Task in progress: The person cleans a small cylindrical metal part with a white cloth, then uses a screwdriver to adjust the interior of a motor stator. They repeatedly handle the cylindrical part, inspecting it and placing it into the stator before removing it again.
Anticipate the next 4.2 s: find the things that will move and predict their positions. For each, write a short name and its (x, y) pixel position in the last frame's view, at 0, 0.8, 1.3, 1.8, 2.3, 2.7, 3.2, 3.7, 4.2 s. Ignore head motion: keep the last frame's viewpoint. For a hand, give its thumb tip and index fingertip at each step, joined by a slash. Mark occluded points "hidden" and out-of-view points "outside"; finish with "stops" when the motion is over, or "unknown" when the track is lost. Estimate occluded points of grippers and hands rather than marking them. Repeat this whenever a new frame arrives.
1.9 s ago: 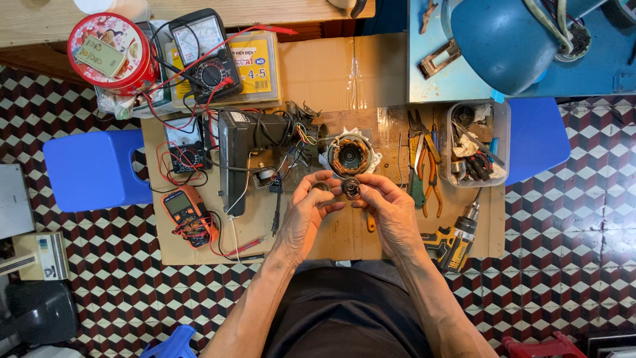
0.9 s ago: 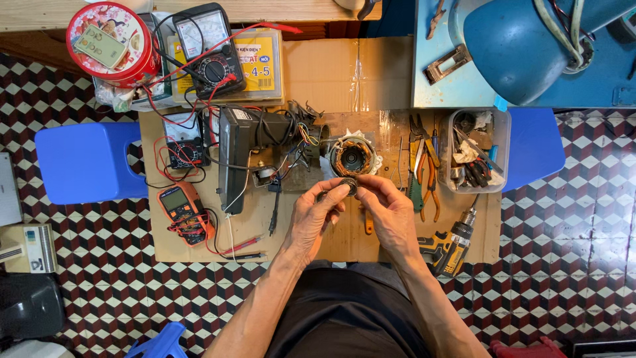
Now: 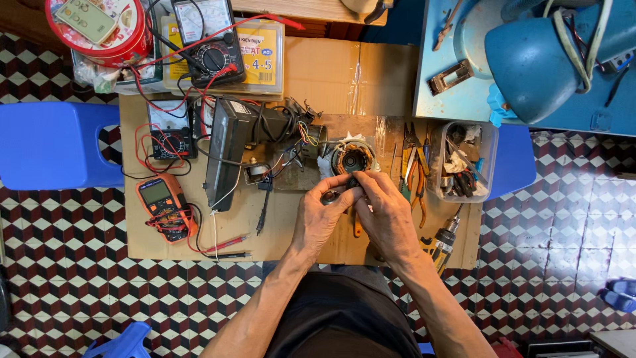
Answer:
small dark cylindrical metal bearing: (353, 183) (351, 183) (353, 178) (360, 171) (355, 189) (380, 194) (383, 206) stops
silver metal bearing ring: (329, 196) (320, 196) (321, 195) (323, 209) (324, 221) (325, 230) (360, 221) stops
left hand: (355, 193)/(351, 180) (341, 189)/(346, 178) (346, 186)/(349, 174) (333, 183)/(340, 175) (343, 183)/(344, 182) (345, 223)/(343, 223) (370, 200)/(381, 196) (367, 199)/(378, 193) (366, 198)/(376, 191)
right hand: (356, 197)/(357, 172) (350, 197)/(357, 171) (352, 191)/(359, 167) (357, 182)/(363, 160) (351, 198)/(360, 176) (371, 202)/(382, 182) (378, 213)/(389, 194) (384, 219)/(401, 194) (385, 213)/(396, 193)

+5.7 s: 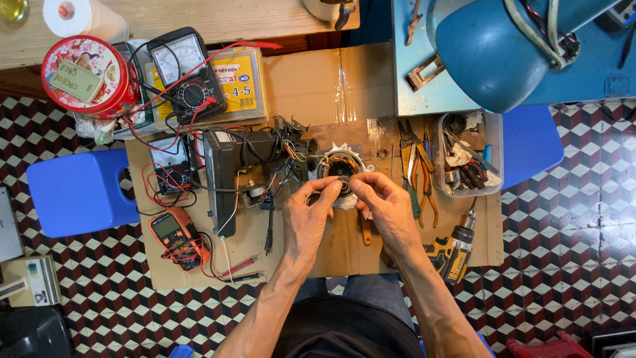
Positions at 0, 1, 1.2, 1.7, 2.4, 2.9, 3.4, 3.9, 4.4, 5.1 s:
small dark cylindrical metal bearing: (344, 185) (383, 182) (396, 178) (405, 154) (400, 151) (397, 151) (397, 152) (396, 152) (369, 161) (339, 174)
silver metal bearing ring: (314, 198) (351, 189) (363, 182) (376, 163) (373, 159) (369, 160) (369, 162) (368, 161) (340, 171) (311, 177)
left hand: (337, 186)/(339, 183) (378, 181)/(377, 176) (392, 177)/(392, 169) (406, 158)/(400, 147) (401, 155)/(396, 142) (399, 154)/(394, 141) (398, 160)/(394, 141) (397, 157)/(393, 140) (368, 165)/(366, 151) (334, 178)/(330, 166)
right hand: (355, 184)/(351, 180) (393, 182)/(386, 179) (409, 175)/(400, 173) (417, 154)/(410, 155) (413, 149)/(406, 149) (409, 151)/(403, 148) (410, 150)/(404, 148) (409, 152)/(402, 149) (386, 160)/(381, 152) (364, 183)/(363, 171)

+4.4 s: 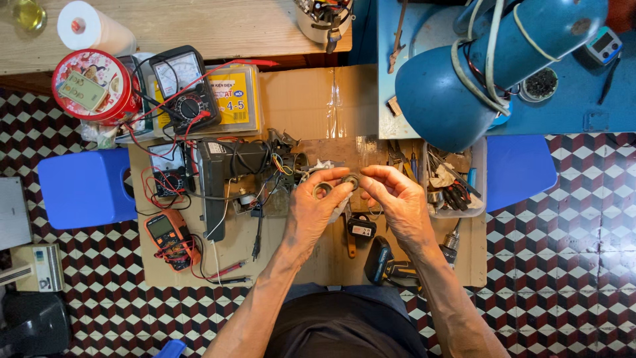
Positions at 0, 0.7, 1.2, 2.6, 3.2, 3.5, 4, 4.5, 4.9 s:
small dark cylindrical metal bearing: (351, 182) (324, 192) (326, 191) (317, 190) (315, 194) (312, 192) (311, 195) (314, 195) (297, 191)
silver metal bearing ring: (322, 191) (296, 193) (300, 193) (291, 192) (285, 204) (282, 203) (282, 205) (286, 205) (272, 205)
left hand: (349, 187)/(349, 172) (319, 195)/(316, 183) (322, 194)/(320, 181) (314, 195)/(314, 181) (310, 203)/(311, 187) (306, 200)/(306, 186) (306, 201)/(306, 188) (309, 202)/(308, 187) (294, 198)/(293, 185)
right hand: (367, 182)/(364, 173) (345, 204)/(345, 191) (391, 194)/(391, 186) (417, 186)/(419, 179) (375, 200)/(378, 200) (417, 210)/(415, 207) (408, 219)/(410, 215) (450, 211)/(452, 212) (431, 190)/(442, 195)

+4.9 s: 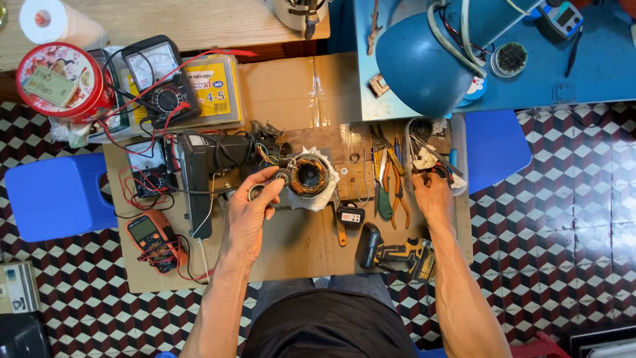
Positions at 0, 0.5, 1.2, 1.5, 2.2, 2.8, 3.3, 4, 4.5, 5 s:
small dark cylindrical metal bearing: (282, 177) (292, 177) (309, 179) (310, 178) (311, 179) (310, 173) (323, 168) (355, 183) (356, 197) (321, 196)
silver metal bearing ring: (257, 192) (266, 190) (284, 183) (285, 183) (284, 182) hidden hidden (269, 217) (268, 209) (267, 199)
left hand: (279, 183)/(277, 172) (289, 184)/(286, 172) (308, 181)/(303, 166) (305, 182)/(305, 165) (306, 181)/(307, 165) (292, 176)/(301, 166) (287, 194)/(296, 193) (285, 211)/(280, 204) (290, 200)/(282, 183) (307, 210)/(315, 197)
right hand: (413, 173)/(424, 177) (407, 174)/(423, 167) (309, 193)/(306, 166) (309, 189)/(311, 168) (309, 190)/(306, 169) (309, 184)/(311, 163) (321, 178)/(325, 160) (351, 192)/(360, 174) (349, 206)/(359, 187) (317, 206)/(321, 185)

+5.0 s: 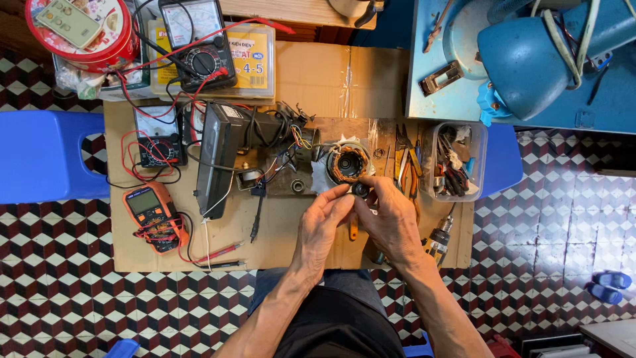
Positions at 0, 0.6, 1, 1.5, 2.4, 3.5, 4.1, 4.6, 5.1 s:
small dark cylindrical metal bearing: (360, 189) (354, 183) (346, 171) (326, 171) (353, 173) (364, 180) (350, 190) (280, 200) (267, 197)
left hand: (346, 201)/(348, 190) (346, 185)/(344, 179) (342, 176)/(341, 168) (324, 174)/(322, 164) (348, 176)/(349, 166) (356, 189)/(360, 173) (355, 202)/(344, 182) (283, 203)/(276, 191) (269, 209)/(262, 188)
right hand: (356, 199)/(363, 178) (351, 195)/(355, 171) (380, 190)/(379, 181) (399, 183)/(397, 175) (376, 192)/(385, 171) (368, 194)/(385, 168) (355, 206)/(373, 171) (315, 225)/(322, 195) (287, 186)/(297, 163)

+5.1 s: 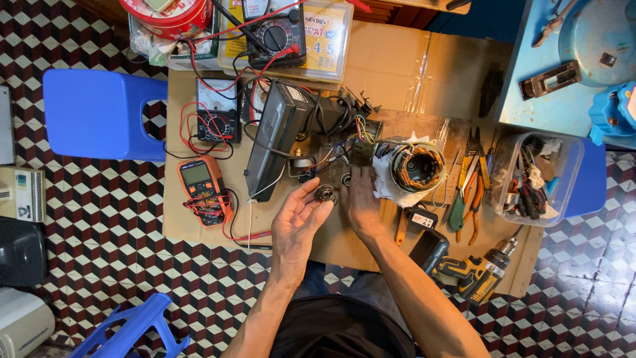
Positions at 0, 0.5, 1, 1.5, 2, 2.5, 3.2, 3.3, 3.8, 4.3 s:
small dark cylindrical metal bearing: (324, 193) (373, 197) (432, 190) (482, 189) (507, 181) (518, 184) (511, 190) (510, 188) (520, 186) (529, 195)
silver metal bearing ring: (347, 180) (433, 228) (532, 282) hidden hidden hidden hidden hidden hidden hidden
small stained white cloth: (536, 177) (536, 177) (536, 177) (532, 182) (556, 191) (515, 181) (529, 190) (529, 186) (518, 191) (521, 198)
left hand: (326, 207)/(319, 182) (376, 216)/(368, 181) (432, 196)/(430, 174) (487, 211)/(478, 174) (516, 197)/(498, 153) (521, 202)/(518, 155) (519, 203)/(511, 146) (517, 203)/(518, 148) (528, 202)/(514, 150) (532, 203)/(525, 162)
right hand: (340, 181)/(354, 157) (361, 231)/(371, 215) (557, 273)/(530, 265) (528, 177)/(537, 172) (562, 199)/(556, 193) (522, 185)/(513, 183) (541, 192)/(531, 186) (532, 191)/(526, 190) (524, 189)/(519, 186) (529, 192)/(521, 197)

